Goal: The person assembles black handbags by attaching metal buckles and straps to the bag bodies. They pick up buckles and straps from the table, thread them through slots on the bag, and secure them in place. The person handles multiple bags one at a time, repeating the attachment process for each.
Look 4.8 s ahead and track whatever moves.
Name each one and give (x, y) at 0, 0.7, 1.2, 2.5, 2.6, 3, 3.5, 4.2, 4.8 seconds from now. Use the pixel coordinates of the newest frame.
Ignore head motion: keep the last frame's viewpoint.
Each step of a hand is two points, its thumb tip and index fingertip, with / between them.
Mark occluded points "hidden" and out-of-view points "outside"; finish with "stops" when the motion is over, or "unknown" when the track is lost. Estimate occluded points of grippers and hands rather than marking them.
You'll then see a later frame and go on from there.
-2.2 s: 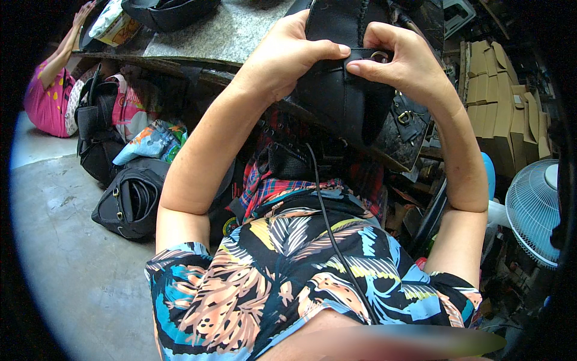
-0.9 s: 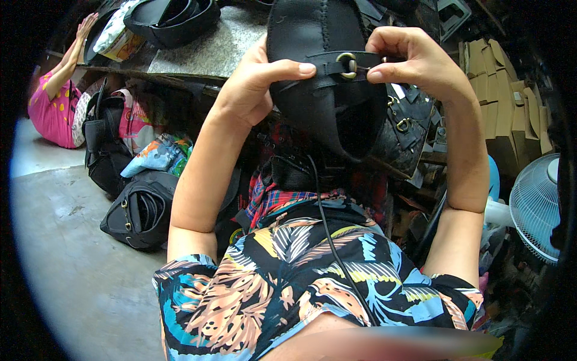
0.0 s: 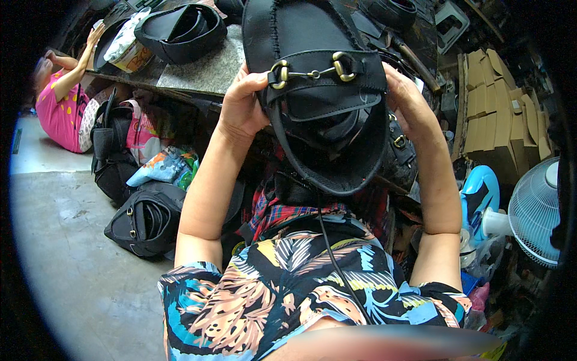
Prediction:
black strap with brass buckle: (314, 72) (281, 79) (282, 95) (297, 88) stops
left hand: (264, 76)/(277, 44) (268, 74)/(258, 32) (293, 97)/(291, 88) (306, 81)/(306, 79) (307, 84)/(305, 81) (306, 84)/(302, 82) stops
right hand: (383, 77)/(359, 59) (342, 99)/(342, 49) (327, 119)/(344, 58) (340, 106)/(344, 57) (339, 106)/(342, 55) (339, 104)/(342, 55) (340, 106)/(343, 58) (337, 106)/(342, 57) (336, 110)/(341, 60)

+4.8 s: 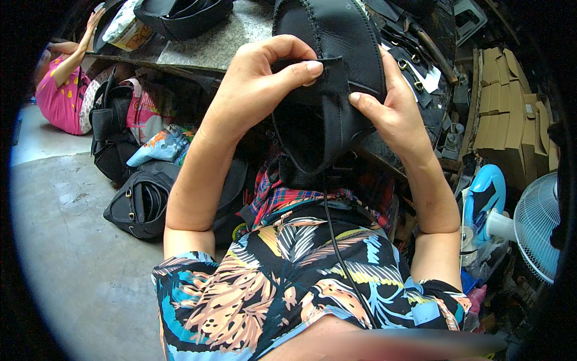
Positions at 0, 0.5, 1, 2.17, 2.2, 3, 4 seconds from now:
left hand: (320, 68)/(313, 66) (319, 68)/(311, 64) (318, 61)/(307, 61) (328, 68)/(315, 62) (329, 67)/(316, 61) (331, 63)/(316, 61) (334, 67)/(309, 58)
right hand: (350, 94)/(357, 42) (349, 93)/(357, 43) (350, 92)/(352, 47) (351, 94)/(354, 51) (351, 94)/(354, 51) (351, 91)/(351, 47) (355, 89)/(347, 55)

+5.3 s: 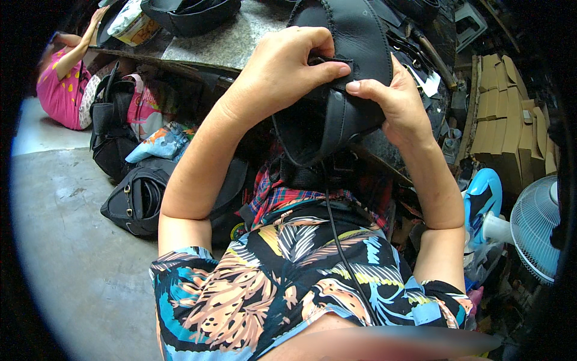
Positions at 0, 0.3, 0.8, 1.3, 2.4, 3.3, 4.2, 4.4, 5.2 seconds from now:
black leather loafer upper: (335, 76) (336, 76) (345, 66) (336, 70) (350, 49) (361, 54) (346, 59) (344, 58) (357, 56)
black strap with brass buckle: (325, 66) (327, 67) (338, 47) (348, 70) (352, 43) (358, 43) (354, 59) (349, 62) (374, 52)
left hand: (343, 72)/(322, 57) (343, 63)/(327, 55) (262, 36)/(267, 21) (276, 48)/(287, 34) (292, 29)/(309, 17) (344, 66)/(339, 32) (299, 51)/(313, 26) (298, 53)/(310, 27) (292, 18)/(311, 8)
right hand: (349, 87)/(348, 52) (347, 78)/(347, 50) (402, 60)/(386, 34) (396, 70)/(383, 45) (397, 46)/(389, 28) (405, 53)/(394, 33) (400, 53)/(386, 30) (408, 48)/(384, 27) (412, 47)/(392, 23)

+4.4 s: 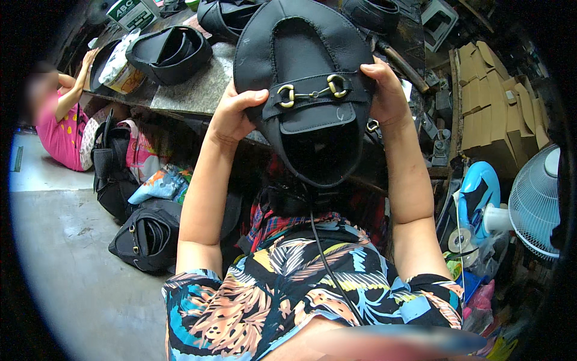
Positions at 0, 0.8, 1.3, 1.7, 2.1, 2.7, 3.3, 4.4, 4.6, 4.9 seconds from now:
black leather loafer upper: (307, 90) (318, 86) (324, 85) (319, 89) (324, 97) (328, 97) (327, 97) (326, 103) stops
black strap with brass buckle: (312, 93) (333, 78) (349, 71) (347, 91) (346, 100) (349, 100) (348, 100) (346, 102) (347, 97) (347, 96)
left hand: (263, 94)/(273, 66) (251, 64)/(268, 49) (275, 73)/(283, 43) (303, 98)/(295, 55) (309, 79)/(312, 62) (316, 78)/(317, 65) (314, 79)/(314, 62) (329, 95)/(318, 64) (326, 94)/(318, 64) (323, 91)/(315, 64)
right hand: (365, 66)/(341, 50) (369, 64)/(349, 44) (372, 55)/(360, 43) (363, 74)/(365, 47) (339, 112)/(340, 76) (345, 111)/(345, 81) (348, 110)/(344, 83) (347, 104)/(340, 94) (350, 115)/(336, 106) (347, 111)/(337, 102)

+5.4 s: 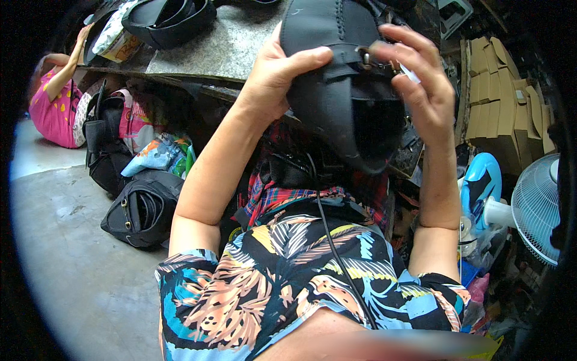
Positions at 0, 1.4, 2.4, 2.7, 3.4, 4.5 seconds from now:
black leather loafer upper: (343, 72) (324, 81) (325, 69) (333, 68) stops
black strap with brass buckle: (371, 61) (331, 88) (305, 61) (331, 67) (334, 55) (341, 74)
left hand: (328, 56)/(322, 26) (273, 73)/(282, 49) (266, 54)/(250, 27) (330, 89)/(336, 54) (334, 67)/(331, 52) (329, 82)/(343, 65)
right hand: (390, 79)/(378, 51) (385, 91)/(365, 58) (370, 78)/(357, 36) (360, 80)/(357, 35) (373, 61)/(362, 38) (369, 90)/(368, 50)

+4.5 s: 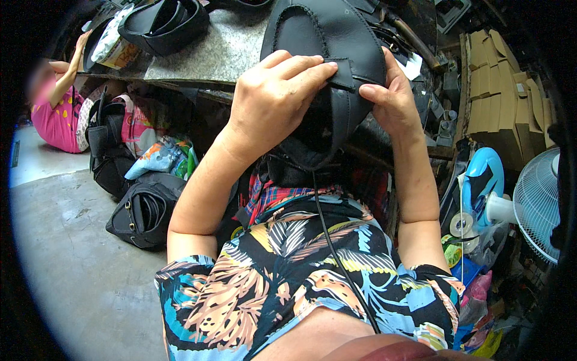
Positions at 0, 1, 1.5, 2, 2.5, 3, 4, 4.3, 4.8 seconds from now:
black leather loafer upper: (323, 72) (329, 76) (332, 65) (330, 58) (333, 59) (334, 61) (329, 48) (355, 42) hidden
black strap with brass buckle: (332, 74) (313, 78) (343, 50) (338, 55) (339, 54) (341, 54) (340, 25) (385, 5) hidden
stack of plain black loafer uppers: hidden hidden (345, 109) hidden hidden hidden (340, 70) (338, 62) (335, 50)
left hand: (319, 83)/(332, 66) (281, 70)/(291, 51) (255, 64)/(275, 49) (280, 49)/(289, 35) (283, 53)/(294, 37) (281, 54)/(296, 36) (268, 38)/(293, 32) (269, 23)/(294, 22) (301, 59)/(294, 50)
right hand: (360, 89)/(359, 48) (368, 83)/(369, 51) (398, 64)/(380, 31) (389, 65)/(375, 36) (386, 63)/(374, 38) (388, 64)/(376, 40) (376, 142)/(392, 79) (391, 135)/(423, 98) unknown

